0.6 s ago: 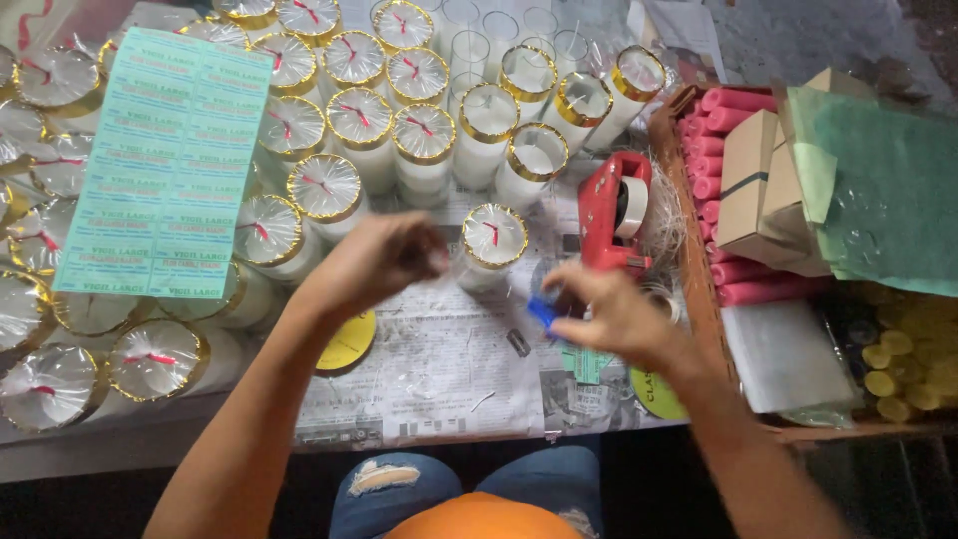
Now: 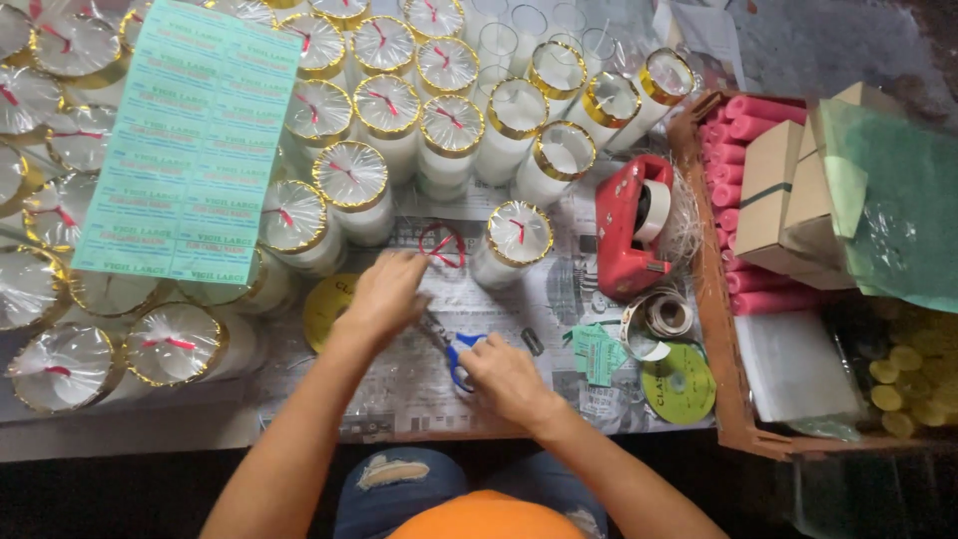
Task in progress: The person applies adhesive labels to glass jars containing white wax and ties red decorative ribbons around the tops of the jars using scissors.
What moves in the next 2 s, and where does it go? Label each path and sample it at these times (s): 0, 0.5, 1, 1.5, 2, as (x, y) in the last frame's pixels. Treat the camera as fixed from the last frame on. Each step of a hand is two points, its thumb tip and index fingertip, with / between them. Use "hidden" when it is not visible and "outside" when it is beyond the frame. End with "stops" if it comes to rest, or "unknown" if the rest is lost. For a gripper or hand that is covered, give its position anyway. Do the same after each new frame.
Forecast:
blue-handled scissors: (455, 352) (475, 348) stops
wrapped white candle jar with gold rim: (512, 244) (505, 242) (431, 195) stops
red ribbon scrap: (442, 247) (465, 288) (458, 296) (477, 298) (477, 298)
left hand: (428, 300)/(423, 268) (463, 324)/(470, 315) (477, 347)/(480, 333) (477, 349)/(484, 317) (462, 332)/(463, 312)
right hand: (467, 379)/(470, 366) (483, 264)/(520, 188) (407, 219)/(427, 141) (450, 218)/(479, 160) (545, 180)/(548, 176)

